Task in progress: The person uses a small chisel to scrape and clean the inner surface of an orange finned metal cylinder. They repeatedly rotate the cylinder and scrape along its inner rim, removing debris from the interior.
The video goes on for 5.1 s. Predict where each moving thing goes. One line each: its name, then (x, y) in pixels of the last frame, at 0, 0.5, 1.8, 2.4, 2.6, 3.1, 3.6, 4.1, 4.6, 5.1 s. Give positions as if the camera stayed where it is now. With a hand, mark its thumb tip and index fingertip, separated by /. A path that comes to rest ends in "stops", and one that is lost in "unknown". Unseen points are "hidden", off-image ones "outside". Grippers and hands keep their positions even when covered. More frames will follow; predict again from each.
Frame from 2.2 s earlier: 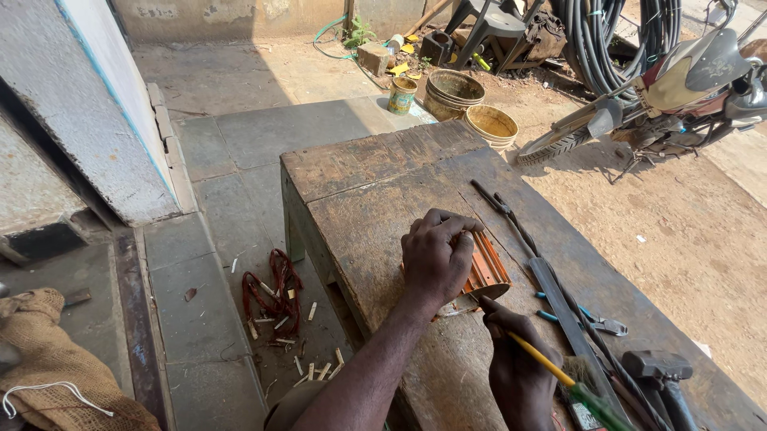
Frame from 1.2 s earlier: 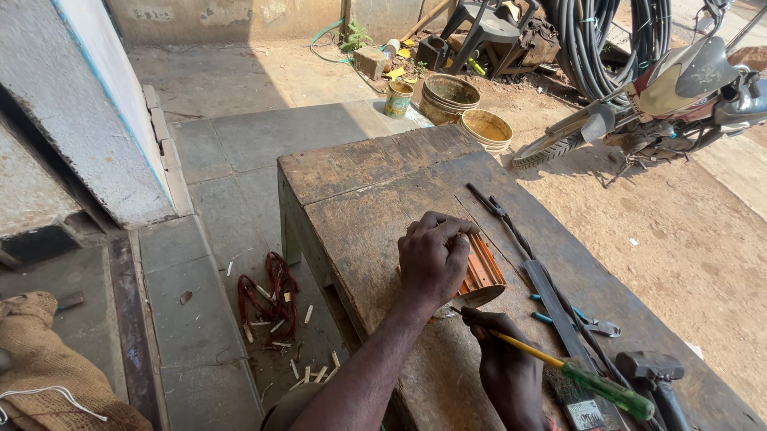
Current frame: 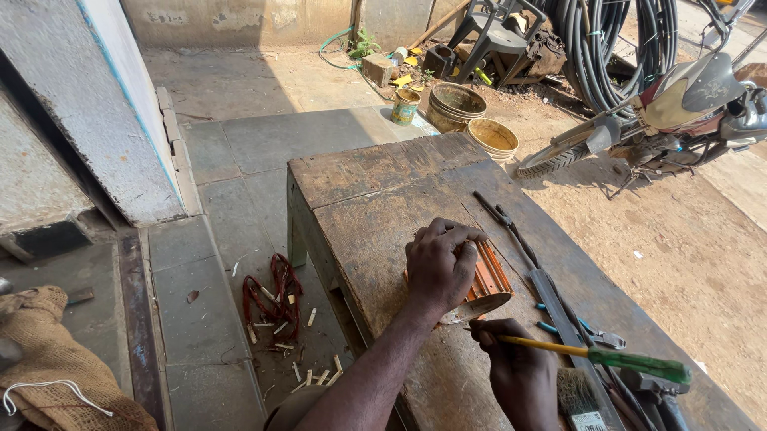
small chisel with yellow shaft and green handle: (569, 350) (618, 400) (579, 382) (548, 368) (581, 396) (520, 415) (544, 379) (535, 376) (526, 380) (513, 386)
left hand: (468, 246)/(480, 240) (470, 246)/(481, 240) (472, 246)/(483, 240) (482, 261)/(483, 241) (491, 317)/(489, 257) (493, 308)/(483, 245) (495, 286)/(483, 240) (488, 261)/(482, 247) stops
right hand: (481, 335)/(478, 329) (536, 389)/(534, 386) (518, 337)/(517, 329) (505, 362)/(502, 351) (531, 378)/(522, 368) outside (536, 381)/(515, 332) (523, 371)/(498, 337) (521, 376)/(489, 338) (513, 372)/(480, 331)

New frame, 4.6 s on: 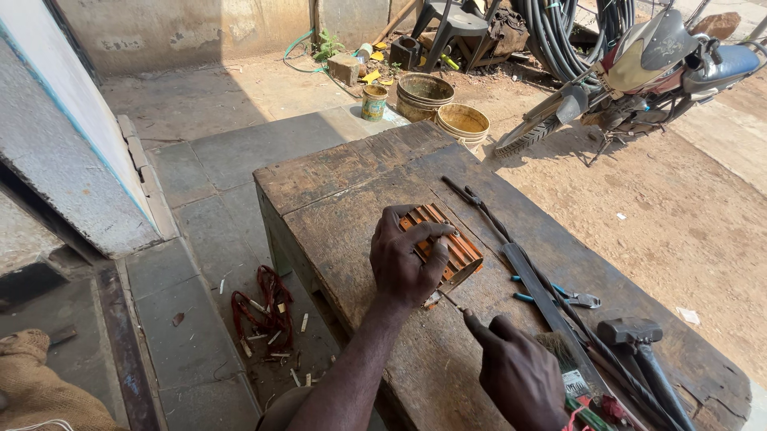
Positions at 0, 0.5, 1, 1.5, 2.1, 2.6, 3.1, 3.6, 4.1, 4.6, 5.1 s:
orange finned metal cylinder: (439, 249) (440, 253) (437, 252) (437, 251) (431, 255) (429, 257) (429, 258) (426, 260) (425, 259) (423, 260) (421, 265)
small chisel with yellow shaft and green handle: (506, 350) (492, 356) (489, 353) (480, 361) (507, 353) (510, 358) (507, 358) (505, 359) (499, 352) (505, 345) (483, 371)
left hand: (441, 241)/(442, 227) (444, 242)/(444, 229) (437, 244)/(442, 228) (430, 245)/(440, 229) (423, 245)/(429, 232) (413, 249)/(422, 235) (416, 250)/(422, 238) (412, 250)/(421, 237) (407, 254)/(417, 241) (405, 255)/(414, 241) (399, 258)/(409, 244)
right hand: (501, 346)/(467, 314) (491, 344)/(457, 309) (485, 337)/(450, 300) (480, 345)/(447, 308) (480, 339)/(458, 310) (478, 342)/(459, 314) (479, 343)/(456, 311) (472, 344)/(454, 313) (475, 343)/(451, 309) (473, 336)/(450, 303) (460, 365)/(437, 327)

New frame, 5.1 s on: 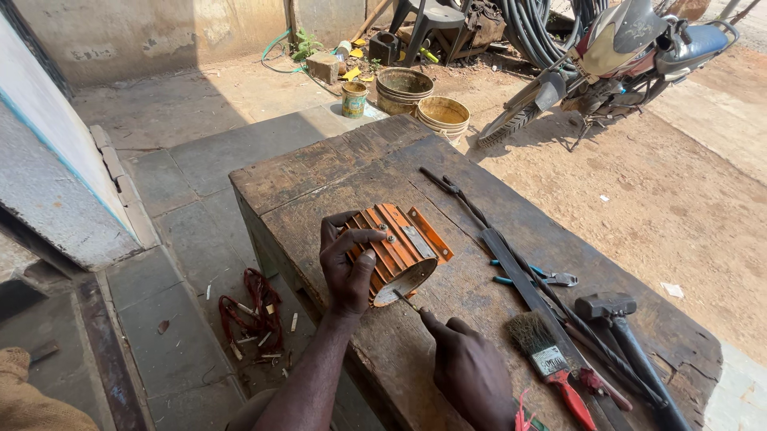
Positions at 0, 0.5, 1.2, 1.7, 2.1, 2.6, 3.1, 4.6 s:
orange finned metal cylinder: (394, 253) (396, 253) (392, 256) (401, 247) (387, 250) (380, 255) stops
small chisel with yellow shaft and green handle: (461, 353) (428, 356) (420, 369) (476, 359) (467, 346) (431, 356) (443, 355) (454, 349)
left hand: (372, 247)/(383, 233) (369, 253)/(378, 237) (361, 259)/(370, 238) (358, 245)/(352, 220) (367, 207)/(361, 233) (341, 220)/(340, 252) (343, 222)/(344, 252) (351, 218)/(347, 249)
right hand: (440, 348)/(416, 314) (416, 340)/(392, 309) (420, 368)/(397, 321) (467, 353)/(439, 312) (451, 340)/(428, 305) (431, 346)/(400, 307) (448, 347)/(413, 312) (443, 335)/(411, 301)

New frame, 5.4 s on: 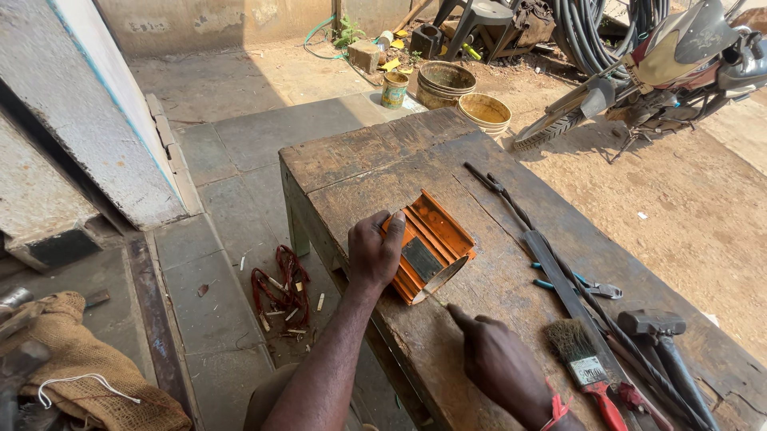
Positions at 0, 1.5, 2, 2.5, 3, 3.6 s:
orange finned metal cylinder: (424, 248) (424, 257) (496, 260) (587, 316) (510, 301) (498, 297)
small chisel with yellow shaft and green handle: (494, 347) (464, 373) outside outside outside outside
left hand: (402, 208)/(395, 238) (385, 220)/(379, 245) (484, 288)/(454, 310) (587, 301)/(594, 258) (501, 264)/(471, 231) (502, 342)/(501, 242)
right hand: (483, 332)/(459, 300) (470, 367)/(444, 321) outside/(560, 405) outside/(547, 413) outside/(542, 418) outside/(676, 414)

